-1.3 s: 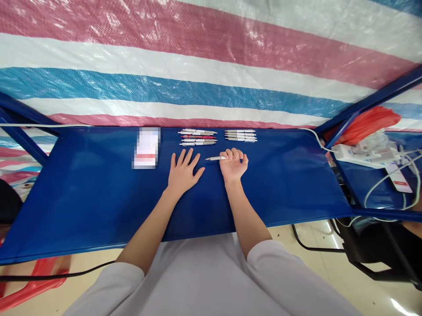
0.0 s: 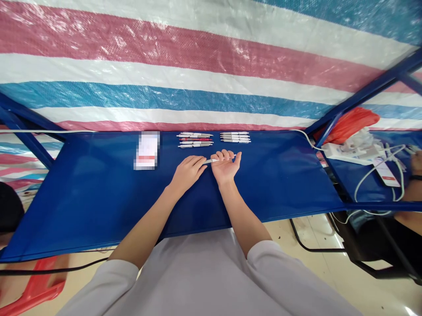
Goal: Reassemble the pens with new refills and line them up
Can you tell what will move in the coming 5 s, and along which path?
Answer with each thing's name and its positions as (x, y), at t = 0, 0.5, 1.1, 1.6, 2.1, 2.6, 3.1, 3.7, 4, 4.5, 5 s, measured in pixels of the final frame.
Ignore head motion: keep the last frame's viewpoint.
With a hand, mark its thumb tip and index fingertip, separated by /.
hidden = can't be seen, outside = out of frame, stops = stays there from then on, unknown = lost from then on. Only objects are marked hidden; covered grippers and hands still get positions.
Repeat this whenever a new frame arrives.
white pen with grey grip: (217, 160) (213, 157) (205, 160) (222, 149) (228, 144) (231, 143) (233, 143) stops
white pen front barrel: (189, 146) (189, 146) (189, 146) (189, 146) (189, 146) (189, 146) (189, 146) (189, 146) (189, 146) (196, 146) (198, 149)
left hand: (206, 166)/(208, 160) (199, 161)/(201, 161) (202, 162)/(203, 161) (201, 162)/(200, 153) (203, 163)/(202, 154) (204, 163)/(202, 154) (204, 163)/(203, 154) (195, 166)/(194, 156) (193, 169)/(192, 158) (196, 151)/(198, 145) (194, 150)/(200, 148)
right hand: (240, 151)/(231, 160) (232, 145)/(226, 143) (209, 163)/(203, 162) (224, 150)/(220, 148) (232, 145)/(227, 144) (234, 144)/(229, 144) (232, 144)/(226, 143) (210, 159)/(207, 153) (202, 167)/(200, 158) stops

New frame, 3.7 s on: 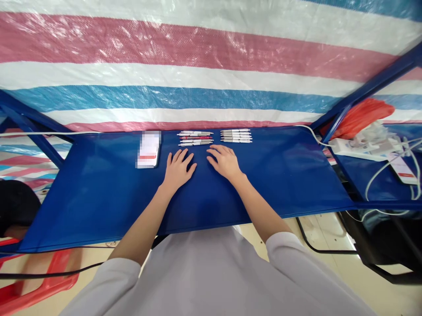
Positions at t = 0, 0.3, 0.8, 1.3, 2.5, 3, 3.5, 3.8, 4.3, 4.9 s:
white pen front barrel: (189, 144) (189, 144) (195, 144) (198, 147) (194, 167) (196, 166) (197, 169) (196, 169) (200, 158) (201, 158)
grey pen top with clip: (206, 142) (206, 142) (206, 142) (206, 146) (205, 153) (207, 151) (207, 153) (205, 153) (207, 148) (208, 148)
left hand: (194, 164)/(194, 155) (192, 167)/(192, 157) (195, 149)/(198, 143) (193, 149)/(200, 146) (199, 163)/(200, 160) (201, 164)/(202, 164) (203, 164)/(204, 167) (201, 164)/(202, 168) (204, 158)/(203, 157) (205, 161)/(205, 158)
right hand: (209, 157)/(207, 151) (201, 165)/(200, 156) (202, 164)/(200, 155) (203, 164)/(201, 155) (206, 151)/(207, 148) (206, 146)/(209, 148) (207, 146)/(209, 149) (205, 147)/(207, 147) (209, 143)/(210, 141) (208, 144)/(210, 143)

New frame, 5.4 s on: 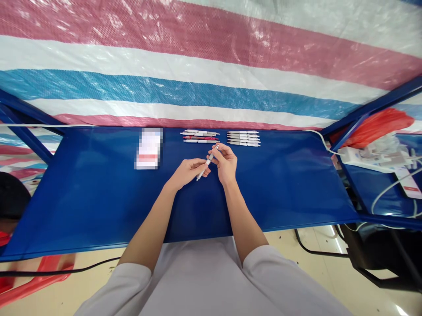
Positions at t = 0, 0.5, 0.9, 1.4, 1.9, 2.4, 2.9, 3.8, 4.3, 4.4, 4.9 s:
white pen front barrel: (203, 170) (205, 163) (205, 162) (203, 170) (206, 162) (203, 165) (199, 172) (203, 166) (199, 178) stops
grey pen top with clip: (214, 153) (213, 152) (213, 152) (215, 152) (214, 153) (213, 153) (211, 154) (211, 155) (213, 154) (214, 152) (223, 132)
right hand: (213, 150)/(216, 146) (215, 150)/(216, 145) (214, 150)/(217, 148) (217, 149)/(218, 145) (216, 149)/(219, 147) (214, 151)/(217, 148) (215, 152)/(216, 146) (212, 153)/(215, 148) (216, 150)/(217, 143) (218, 149)/(218, 142) (226, 128)/(226, 120)

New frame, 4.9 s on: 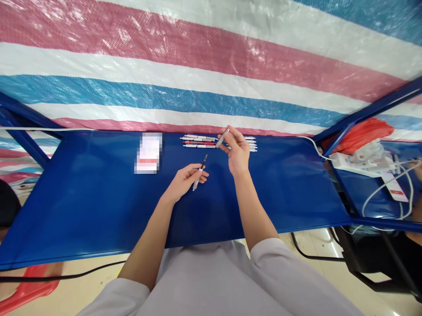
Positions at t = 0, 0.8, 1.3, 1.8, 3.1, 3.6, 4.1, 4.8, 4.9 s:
white pen front barrel: (197, 180) (191, 168) (190, 167) (193, 165) (196, 179) (193, 166) stops
grey pen top with clip: (223, 138) (209, 149) (207, 148) hidden (212, 149) stops
thin black ink refill: (204, 162) (197, 152) (197, 151) (201, 155) (216, 159) (214, 165) stops
left hand: (204, 171)/(205, 168) (198, 159)/(197, 156) (198, 159)/(197, 154) (199, 164)/(199, 159) (198, 170)/(199, 168) (192, 161)/(191, 157) (194, 164)/(193, 159) stops
right hand: (226, 134)/(225, 127) (211, 150)/(205, 151) (210, 148)/(203, 149) (210, 155)/(210, 149) (227, 148)/(227, 144) (221, 155)/(220, 151) (219, 156)/(218, 152) stops

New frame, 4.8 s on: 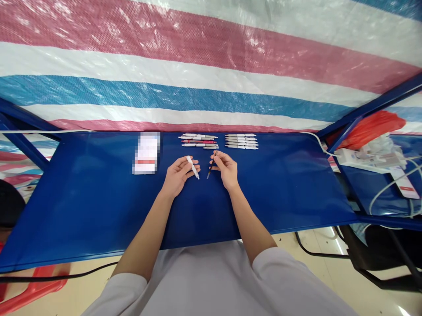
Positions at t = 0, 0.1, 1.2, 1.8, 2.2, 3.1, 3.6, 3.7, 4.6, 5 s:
thin black ink refill: (211, 166) (211, 166) (208, 168) (211, 163) (211, 163) (210, 164) (214, 163) (214, 162) (215, 156) (214, 154)
left hand: (193, 164)/(192, 158) (193, 164)/(192, 158) (200, 169)/(199, 165) (193, 164)/(185, 160) (191, 163)/(184, 159) (191, 161)/(185, 155) (188, 160)/(184, 154) (188, 160)/(184, 155) (198, 166)/(200, 161) (204, 171)/(207, 166)
right hand: (215, 157)/(214, 153) (215, 156)/(214, 153) (213, 158)/(212, 155) (218, 152)/(218, 150) (217, 154)/(216, 152) (215, 162)/(211, 157) (223, 152)/(223, 149) (224, 152)/(223, 148) (227, 146)/(226, 141) (226, 143)/(225, 138)

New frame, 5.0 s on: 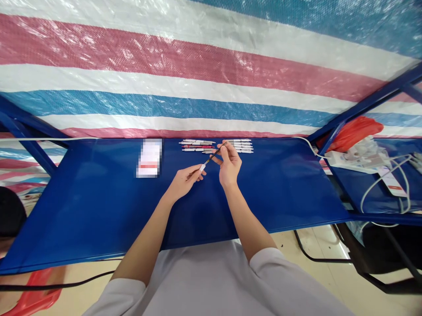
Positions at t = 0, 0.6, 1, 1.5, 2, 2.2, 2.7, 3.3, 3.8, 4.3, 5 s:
white pen front barrel: (200, 169) (199, 169) (199, 167) (192, 165) (188, 164) (189, 163) (191, 163) (190, 163) (191, 164) (193, 167) (195, 171)
grey pen top with clip: (208, 152) (208, 152) (208, 152) (208, 152) (207, 152) (207, 152) (206, 152) (205, 154) (210, 159) (212, 160) (221, 151)
thin black ink refill: (212, 156) (204, 163) (203, 161) (197, 157) (193, 155) (194, 155) (196, 154) (195, 154) (197, 156) (199, 158) (206, 163)
left hand: (203, 171)/(206, 167) (203, 172)/(203, 166) (201, 171)/(201, 165) (194, 167)/(195, 163) (191, 165)/(191, 161) (192, 164)/(192, 160) (193, 165)/(192, 160) (194, 165)/(192, 160) (195, 167)/(194, 163) (197, 170)/(196, 166) (199, 172)/(200, 170)
right hand: (223, 146)/(222, 142) (207, 156)/(208, 154) (207, 157)/(206, 155) (206, 156)/(205, 150) (210, 154)/(205, 151) (211, 153)/(205, 152) (210, 151)/(207, 153) (207, 154)/(203, 153) (209, 156)/(210, 154) (213, 157)/(214, 154) (224, 148)/(226, 145)

